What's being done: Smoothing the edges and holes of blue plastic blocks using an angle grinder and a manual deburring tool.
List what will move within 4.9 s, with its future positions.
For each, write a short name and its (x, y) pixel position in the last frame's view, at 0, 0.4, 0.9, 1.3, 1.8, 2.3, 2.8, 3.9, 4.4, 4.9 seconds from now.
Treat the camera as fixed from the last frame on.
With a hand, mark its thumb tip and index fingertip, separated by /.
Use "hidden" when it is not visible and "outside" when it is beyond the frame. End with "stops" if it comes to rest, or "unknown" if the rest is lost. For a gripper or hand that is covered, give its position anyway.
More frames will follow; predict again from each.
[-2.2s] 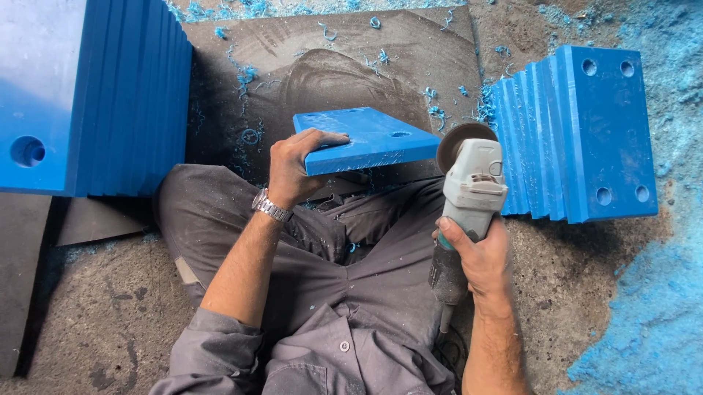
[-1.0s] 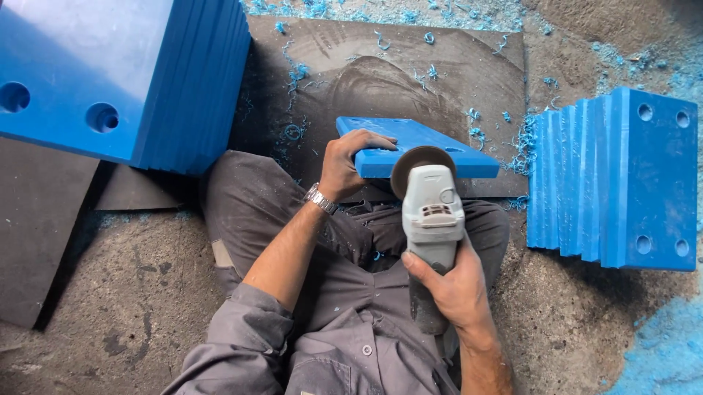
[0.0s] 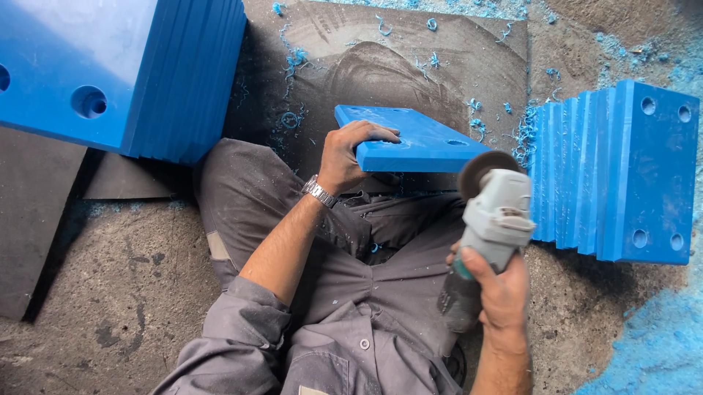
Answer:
blue plastic block with four holes: (415, 136) (414, 137) (415, 134) (417, 141) (414, 144) (410, 148) (420, 138) (370, 129) (338, 109) (351, 109)
angle grinder: (489, 239) (483, 243) (421, 239) (536, 262) (404, 264) (494, 273) (551, 308) (511, 301) (513, 295) (513, 295)
left hand: (394, 158)/(394, 139) (395, 163)/(395, 141) (397, 165)/(395, 141) (397, 164)/(397, 144) (397, 179)/(396, 156) (396, 181)/(398, 159) (377, 147)/(369, 117) (334, 150)/(303, 131) (313, 131)/(262, 113) (322, 135)/(268, 99)
right hand: (463, 254)/(470, 234) (460, 258)/(468, 237) (394, 264)/(417, 226) (531, 263)/(527, 246) (391, 295)/(396, 250) (484, 284)/(477, 258) (550, 313)/(547, 292) (476, 309)/(512, 303) (465, 196)/(469, 192) (375, 192)/(371, 183)

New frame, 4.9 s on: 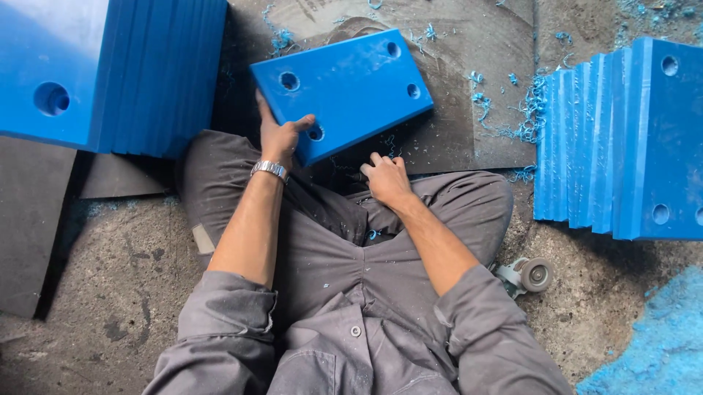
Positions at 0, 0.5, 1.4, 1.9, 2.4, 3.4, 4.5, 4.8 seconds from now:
blue plastic block with four holes: (343, 93) (400, 111) (398, 108) (398, 108) (398, 108) (398, 108) (403, 115) (374, 131)
manual deburring tool: (354, 176) (379, 166) (353, 128) (358, 126) (363, 125) (353, 99) (478, 116) (444, 138)
left hand: (313, 123)/(256, 88) (337, 117)/(320, 88) (352, 161)/(325, 113) (349, 153)/(330, 116) (354, 160)/(327, 112) (358, 161)/(333, 110) (368, 157)/(347, 111) (350, 143)/(321, 124)
right hand: (373, 179)/(368, 171) (381, 175)/(380, 159) (355, 131)/(358, 128) (348, 148)/(356, 148) (369, 129)/(373, 123) (349, 104)/(363, 107) (475, 119)/(493, 129) (448, 138)/(453, 151)

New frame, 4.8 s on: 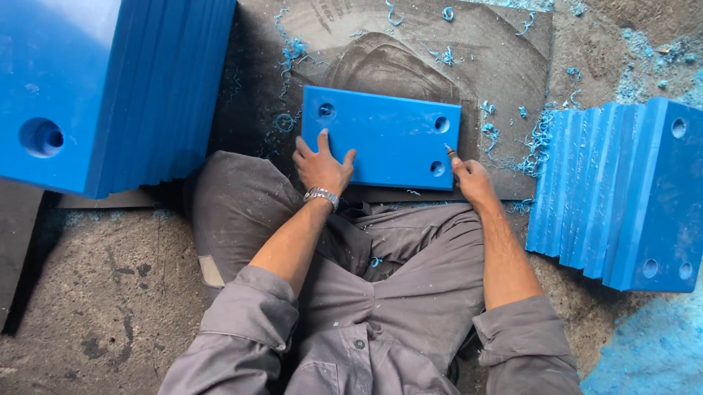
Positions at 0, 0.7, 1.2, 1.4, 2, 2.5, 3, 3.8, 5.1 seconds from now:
blue plastic block with four holes: (380, 138) (370, 136) (370, 136) (370, 136) (370, 136) (370, 136) (370, 136) (381, 137) (424, 147)
manual deburring tool: (453, 157) (433, 167) (439, 149) (441, 142) (447, 121) (452, 123) (442, 108) (468, 124) (522, 173)
left hand: (357, 156)/(327, 131) (371, 177)/(397, 152) (372, 180)/(397, 149) (370, 177)/(396, 148) (371, 173)/(395, 145) (372, 173)/(395, 143) (370, 168)/(395, 141) (336, 107)/(296, 90) (360, 173)/(356, 153)
right hand: (457, 158)/(459, 170) (433, 170)/(436, 161) (430, 180)/(440, 185) (424, 163)/(433, 163) (443, 127)/(449, 119) (446, 126)/(453, 127) (441, 111)/(454, 106) (463, 122)/(462, 135) (512, 172)/(529, 160)

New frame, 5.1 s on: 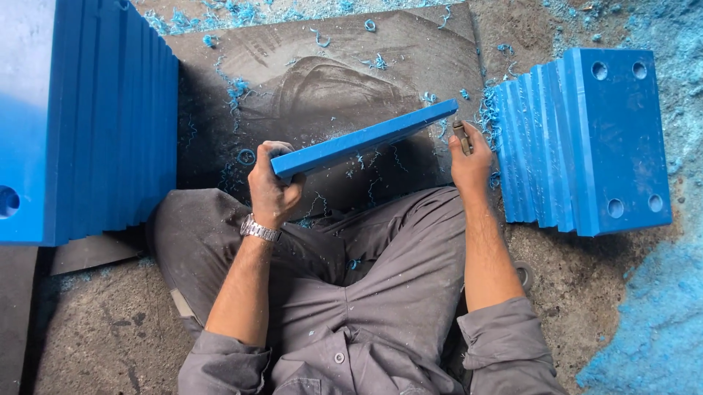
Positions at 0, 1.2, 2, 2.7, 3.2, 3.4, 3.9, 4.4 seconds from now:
blue plastic block with four holes: (365, 139) (362, 137) (331, 146) (133, 248) outside outside outside outside
manual deburring tool: (461, 136) (385, 158) (369, 195) (281, 206) (117, 181) (82, 192) (52, 213) (30, 235)
left hand: (299, 170)/(285, 151) (300, 172)/(288, 151) (302, 171)/(284, 152) (95, 333)/(84, 307) outside outside outside outside
right hand: (452, 138)/(464, 123) (376, 158)/(387, 144) (356, 191)/(352, 187) (254, 224)/(245, 207) (79, 213)/(127, 195) (52, 233)/(86, 152) (30, 252)/(55, 169) (47, 254)/outside

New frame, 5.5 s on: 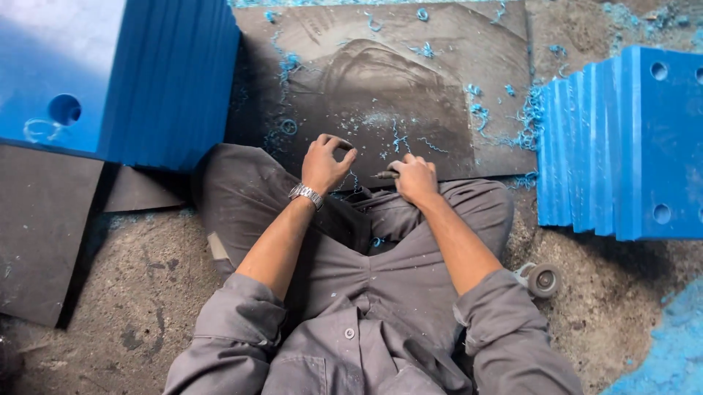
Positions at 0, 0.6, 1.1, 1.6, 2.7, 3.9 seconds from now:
angle grinder: (532, 281) (532, 281) (532, 281) (532, 281) (532, 281) (510, 306)
blue plastic block with four holes: (672, 143) (672, 143) (678, 138) (583, 108) (389, 119) (402, 127)
left hand: (355, 153)/(348, 150) (369, 178)/(363, 174) (375, 182)/(369, 178) (375, 180)/(369, 176) (348, 144)/(365, 150) (367, 153)/(357, 123)
right hand: (398, 179)/(390, 168) (475, 173)/(492, 156) (603, 189)/(665, 179) (508, 164)/(549, 129) (431, 169)/(460, 145) (484, 315)/(515, 335)

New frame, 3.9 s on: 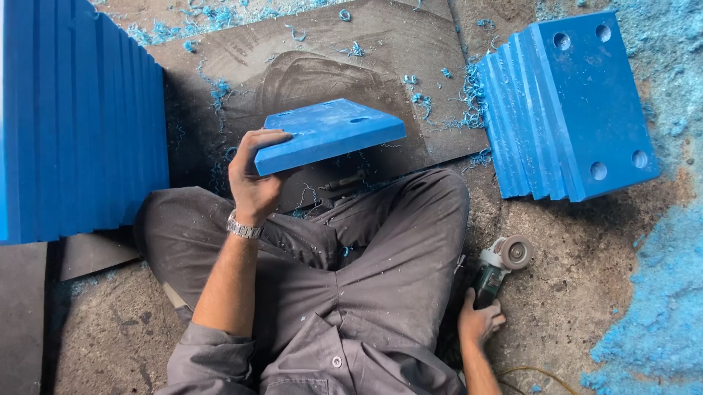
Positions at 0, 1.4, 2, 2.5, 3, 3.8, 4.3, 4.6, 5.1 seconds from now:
angle grinder: (493, 274) (455, 197) (440, 186) (335, 208) (448, 192) (373, 204) (325, 216) (438, 198) (366, 247)
blue plastic block with four holes: (330, 132) (323, 126) (321, 124) (324, 113) (320, 121) (312, 118) (316, 119) (318, 124) (321, 128)
left hand: (304, 164)/(284, 137) (286, 155)/(276, 130) (286, 154)/(276, 131) (289, 152)/(276, 131) (285, 151)/(276, 127) (285, 152)/(272, 124) (299, 155)/(273, 128) (288, 155)/(278, 129) (294, 159)/(284, 133)
right hand: (469, 289)/(502, 301) (431, 226)/(439, 203) (410, 221)/(422, 199) (324, 255)/(345, 209) (421, 223)/(427, 207) (346, 247)/(365, 216) (310, 265)/(325, 216) (415, 230)/(417, 215) (354, 289)/(355, 246)

